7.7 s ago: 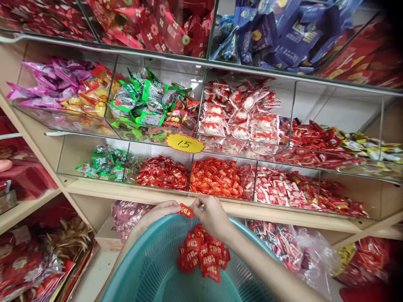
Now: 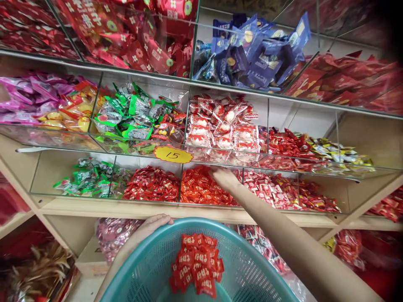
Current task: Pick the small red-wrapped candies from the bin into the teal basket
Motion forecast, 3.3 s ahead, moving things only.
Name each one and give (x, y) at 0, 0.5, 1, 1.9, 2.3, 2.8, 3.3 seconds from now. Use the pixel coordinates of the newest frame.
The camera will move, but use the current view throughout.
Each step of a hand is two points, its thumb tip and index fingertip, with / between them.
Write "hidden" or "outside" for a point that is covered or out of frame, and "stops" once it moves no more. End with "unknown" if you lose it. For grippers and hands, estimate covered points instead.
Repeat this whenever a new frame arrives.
teal plastic basket: (197, 270) (196, 278) (192, 282) (194, 280) (196, 278) (198, 274) (198, 280)
small red-wrapped candy: hidden (209, 209) (210, 243) (202, 243) stops
right hand: (214, 176)/(212, 177) (219, 204)/(216, 205) (215, 237)/(220, 245) (207, 239)/(210, 247) (218, 212)/(219, 220) (215, 182)/(215, 183) (216, 182)/(215, 183)

